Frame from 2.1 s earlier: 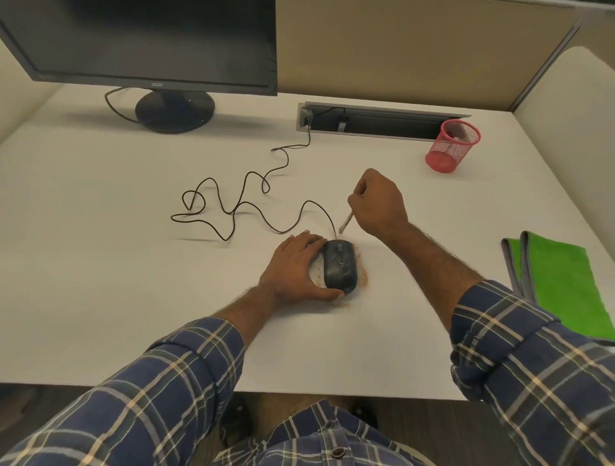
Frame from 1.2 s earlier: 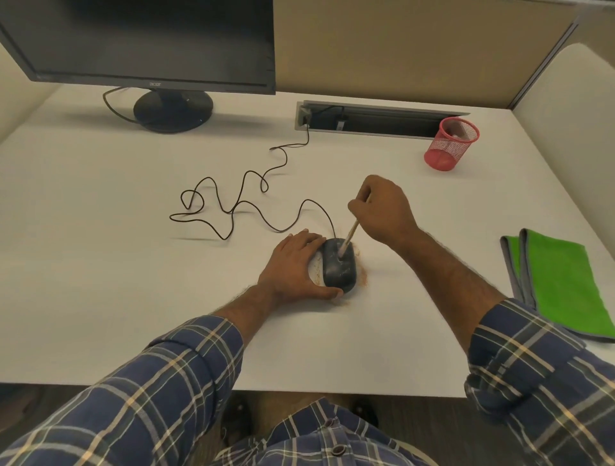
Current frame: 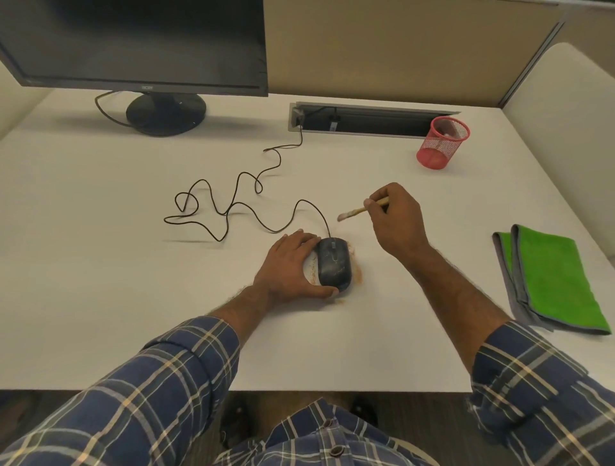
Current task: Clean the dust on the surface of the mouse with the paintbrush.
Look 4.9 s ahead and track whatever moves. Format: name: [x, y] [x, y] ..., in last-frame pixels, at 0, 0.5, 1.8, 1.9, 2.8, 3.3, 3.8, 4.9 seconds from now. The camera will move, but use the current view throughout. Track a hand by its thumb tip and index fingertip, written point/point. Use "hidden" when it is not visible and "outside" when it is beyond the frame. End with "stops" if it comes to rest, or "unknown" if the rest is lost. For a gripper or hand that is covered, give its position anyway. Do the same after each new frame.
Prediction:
wooden paintbrush: [363, 208] [372, 226] [388, 250] [388, 244] [388, 271] [384, 283] [386, 289] [373, 287]
right hand: [369, 198]/[374, 201] [378, 205]/[384, 218] [403, 233]/[407, 248] [403, 229]/[405, 244] [393, 261]/[404, 271] [389, 279]/[400, 286] [393, 282]/[400, 291] [371, 287]/[382, 293]

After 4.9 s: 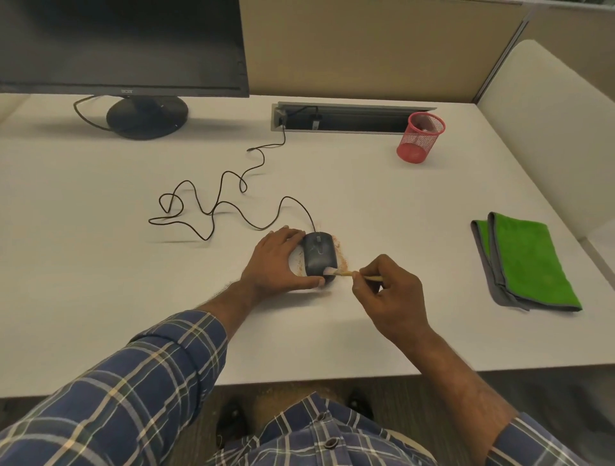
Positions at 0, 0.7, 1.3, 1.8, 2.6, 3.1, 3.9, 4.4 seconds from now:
wooden paintbrush: [357, 275] [351, 286] [353, 294] [351, 261] [283, 253] [278, 260] [299, 255] [287, 267]
left hand: [324, 277]/[305, 234] [316, 255]/[304, 231] [316, 255]/[307, 231] [295, 233]/[290, 222] [285, 250]/[290, 258] [273, 263]/[278, 258] [287, 256]/[296, 249] [275, 269]/[284, 263]
right hand: [354, 275]/[365, 280] [347, 287]/[355, 293] [352, 297]/[360, 301] [360, 276]/[356, 259] [328, 273]/[331, 255] [321, 275]/[323, 265] stops

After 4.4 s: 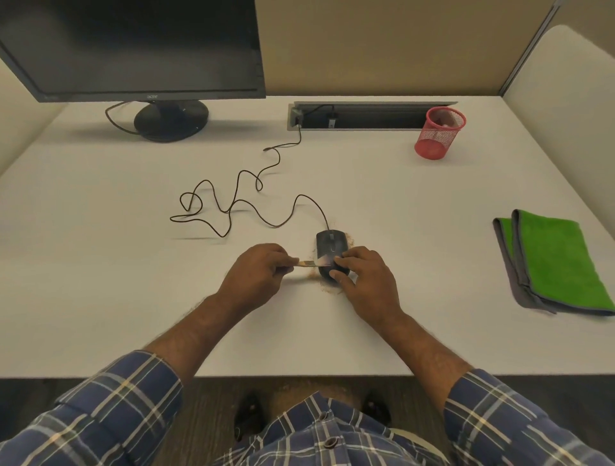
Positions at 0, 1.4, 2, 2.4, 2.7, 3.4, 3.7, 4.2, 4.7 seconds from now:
wooden paintbrush: [300, 263] [298, 248] [296, 229] [299, 229] [292, 256] [294, 262] [301, 258] [281, 247] [305, 233]
left hand: [288, 266]/[296, 260] [286, 248]/[296, 245] [283, 231]/[290, 227] [287, 232]/[295, 228] [279, 257]/[290, 254] [278, 268]/[289, 260] [288, 262]/[298, 256] [272, 250]/[277, 241] [299, 239]/[304, 243]
right hand: [334, 271]/[336, 262] [333, 271]/[336, 261] [334, 271]/[336, 260] [334, 271]/[336, 260] [334, 271]/[337, 261] [334, 271]/[336, 262] [334, 270]/[336, 261] [333, 271]/[335, 259] [319, 261]/[326, 244]

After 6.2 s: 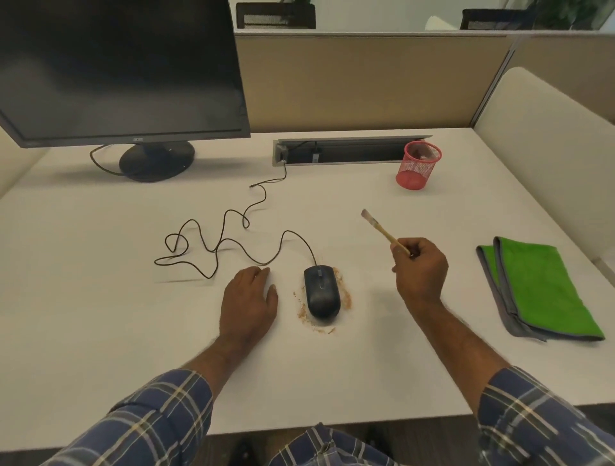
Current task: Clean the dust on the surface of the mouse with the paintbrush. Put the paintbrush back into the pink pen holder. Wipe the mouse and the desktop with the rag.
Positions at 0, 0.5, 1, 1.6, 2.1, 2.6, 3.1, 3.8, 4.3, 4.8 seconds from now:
wooden paintbrush: [388, 235] [428, 145] [424, 152] [419, 160] stops
black wired mouse: [322, 292] [322, 292] [322, 292] [322, 292] [322, 292] [322, 292] [322, 292] [322, 287] [324, 275] [278, 274]
green rag with gray trim: [538, 289] [538, 289] [538, 289] [538, 289] [538, 289] [538, 289] [545, 288] [449, 290] [441, 268] [347, 257]
left hand: [270, 288]/[263, 273] [273, 286]/[264, 269] [273, 286]/[263, 268] [271, 286]/[263, 268] [270, 287]/[262, 268] [266, 290]/[265, 270] [266, 290]/[264, 271] [342, 292]/[302, 283] [341, 291]/[322, 288] [294, 288]/[275, 290]
right hand: [396, 245]/[396, 246] [450, 144]/[442, 147] [437, 144]/[435, 140] [423, 165]/[434, 150] [424, 266]/[431, 255] [510, 280]/[500, 268] [485, 274]/[523, 266] [403, 285]/[434, 257] [399, 265]/[421, 238] [314, 267]/[310, 236]

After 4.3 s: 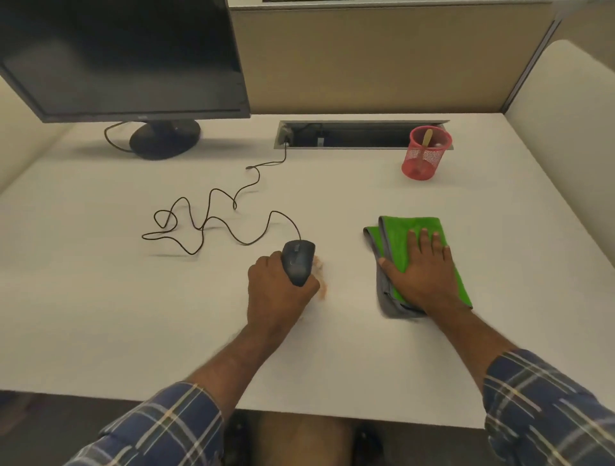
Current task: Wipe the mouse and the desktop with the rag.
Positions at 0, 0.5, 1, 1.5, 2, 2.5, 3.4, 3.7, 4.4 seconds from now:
black wired mouse: [298, 262] [246, 256] [228, 282] [261, 301] [276, 302] [246, 334] hidden hidden hidden
green rag with gray trim: [417, 265] [319, 245] [276, 357] [283, 453] [316, 425] [311, 375] [419, 337] [475, 282] [469, 258]
left hand: [311, 279]/[292, 275] [259, 272]/[240, 273] [235, 299]/[215, 295] [270, 317]/[251, 307] [290, 309]/[259, 289] [332, 343]/[324, 359] [377, 281]/[377, 286] [438, 241]/[438, 243] [433, 233]/[422, 216]
right hand: [384, 259]/[414, 233] [294, 254]/[296, 221] [259, 361]/[246, 329] outside/[248, 439] [326, 421]/[312, 372] [315, 384]/[328, 330] [452, 326]/[444, 321] [494, 268]/[489, 272] [496, 251]/[518, 250]

